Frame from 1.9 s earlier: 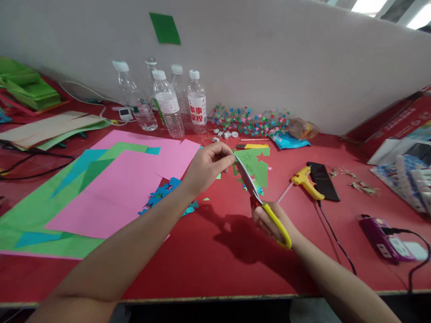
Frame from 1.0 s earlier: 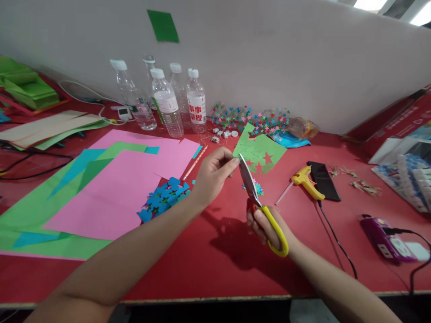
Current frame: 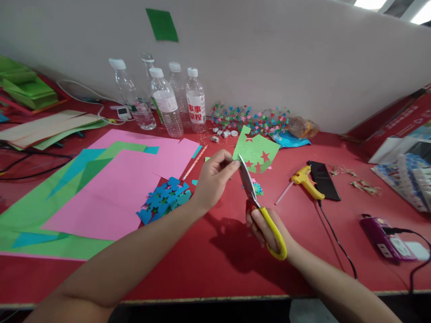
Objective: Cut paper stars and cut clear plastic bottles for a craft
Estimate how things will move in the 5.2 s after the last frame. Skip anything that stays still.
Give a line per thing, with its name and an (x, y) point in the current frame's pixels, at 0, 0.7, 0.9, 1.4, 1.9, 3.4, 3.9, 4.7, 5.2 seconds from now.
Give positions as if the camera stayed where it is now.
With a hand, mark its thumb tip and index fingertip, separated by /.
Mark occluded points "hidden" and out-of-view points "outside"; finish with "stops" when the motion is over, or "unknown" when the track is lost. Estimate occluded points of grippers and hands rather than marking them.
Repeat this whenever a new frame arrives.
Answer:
green paper with star cutouts: (256, 151) (255, 150) (258, 152) (248, 163) (249, 163) (242, 171) (241, 171) (237, 171) (233, 172)
left hand: (240, 161)/(232, 170) (239, 160)/(234, 169) (237, 160)/(232, 168) (231, 149)/(229, 158) (233, 152)/(229, 159) (236, 158)/(233, 165) (237, 160)/(233, 166) stops
right hand: (250, 207)/(249, 226) (248, 209)/(253, 225) (248, 209)/(256, 226) (254, 204)/(257, 225) (251, 209)/(255, 223) (255, 212)/(258, 223) (253, 209)/(258, 224) (252, 209)/(261, 227) (253, 209)/(257, 223)

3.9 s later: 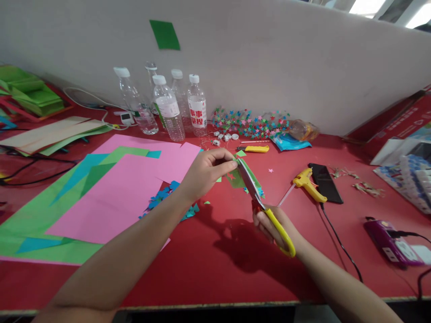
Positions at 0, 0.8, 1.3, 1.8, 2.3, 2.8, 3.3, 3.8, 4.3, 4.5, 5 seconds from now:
green paper with star cutouts: (242, 175) (239, 174) (235, 176) (233, 175) (233, 175) (237, 175) (246, 175) (249, 176) (251, 172) (251, 175) (255, 174)

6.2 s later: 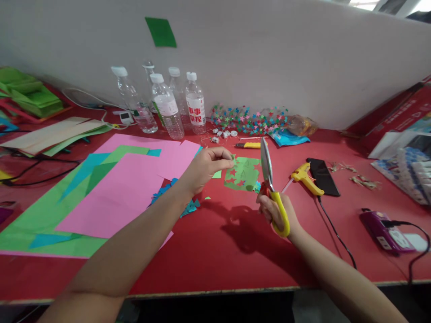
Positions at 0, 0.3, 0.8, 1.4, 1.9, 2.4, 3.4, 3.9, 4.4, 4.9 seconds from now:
yellow-handled scissors: (272, 189) (291, 178) (299, 173) (283, 179) (271, 187) (270, 183) (271, 167) (285, 167) (265, 182) (280, 182)
green paper with star cutouts: (243, 173) (262, 175) (274, 168) (261, 176) (251, 182) (250, 182) (251, 177) (258, 166) (231, 164) (240, 139)
small green paper star: (233, 159) (240, 167) (253, 184) hidden hidden hidden hidden hidden hidden hidden
left hand: (235, 164)/(230, 166) (242, 169)/(238, 171) (251, 183)/(250, 187) (255, 181)/(253, 178) (245, 189)/(248, 182) (248, 182)/(244, 184) (245, 168)/(244, 165) (267, 172)/(263, 171) (242, 169)/(239, 171) (251, 146)/(251, 152)
right hand: (258, 194)/(263, 208) (270, 182)/(278, 198) (279, 173)/(285, 188) (265, 181)/(272, 198) (257, 190)/(267, 201) (257, 188)/(264, 197) (263, 178)/(272, 186) (268, 171)/(275, 186) (257, 185)/(272, 192) (270, 185)/(280, 196)

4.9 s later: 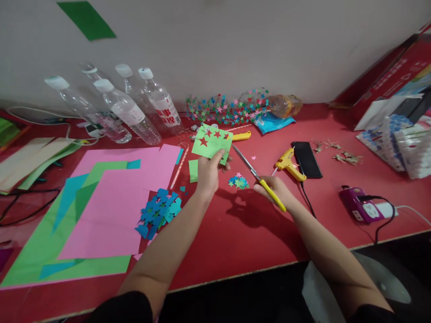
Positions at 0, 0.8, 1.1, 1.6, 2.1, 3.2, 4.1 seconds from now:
yellow-handled scissors: (259, 179) (255, 183) (254, 184) (254, 186) (255, 190) stops
left hand: (225, 150)/(227, 155) (225, 152)/(225, 157) (225, 151)/(225, 157) (226, 152)/(226, 161) (226, 153)/(225, 163) stops
right hand: (249, 186)/(261, 192) (246, 190)/(259, 195) (245, 192)/(257, 196) (246, 192)/(253, 201) (246, 194)/(253, 206) stops

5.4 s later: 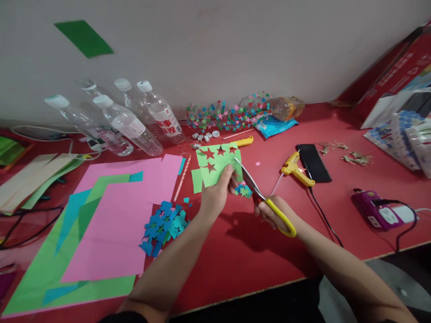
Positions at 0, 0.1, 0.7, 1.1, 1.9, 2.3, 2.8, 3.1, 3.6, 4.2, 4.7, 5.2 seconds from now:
green paper with star cutouts: (219, 164) (219, 164) (220, 168) (221, 168) (218, 148) (222, 143) (227, 147) (228, 148) (230, 149) stops
left hand: (230, 165)/(234, 184) (230, 165)/(233, 182) (239, 165)/(239, 184) (238, 166)/(239, 184) (223, 157)/(223, 161) (226, 161)/(220, 169) (224, 163)/(217, 168) (224, 164)/(219, 169) (226, 166)/(219, 168) (225, 167)/(220, 169) (224, 170)/(221, 171) (224, 168)/(223, 169)

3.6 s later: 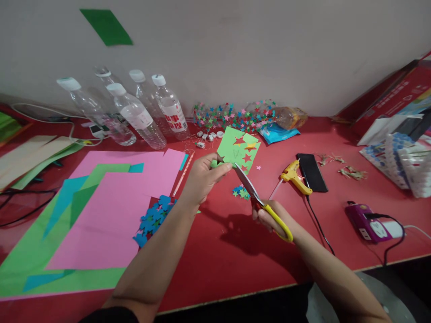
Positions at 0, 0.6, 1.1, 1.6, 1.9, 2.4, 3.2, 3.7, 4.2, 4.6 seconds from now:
green paper with star cutouts: (238, 150) (238, 150) (237, 153) (238, 153) (237, 153) (235, 150) (229, 150) (233, 147) (241, 146) (242, 149)
left hand: (233, 165)/(225, 167) (232, 167)/(226, 168) (230, 169)/(227, 169) (231, 168)/(230, 168) (231, 167)/(227, 170) (234, 165)/(231, 170) (238, 167)/(234, 176) (234, 164)/(230, 169) (234, 160)/(232, 168) (227, 158)/(223, 167)
right hand: (257, 212)/(259, 220) (255, 208)/(261, 221) (253, 211)/(260, 221) (253, 208)/(260, 222) (253, 208)/(260, 220) (256, 207)/(257, 222) (254, 205)/(257, 221) stops

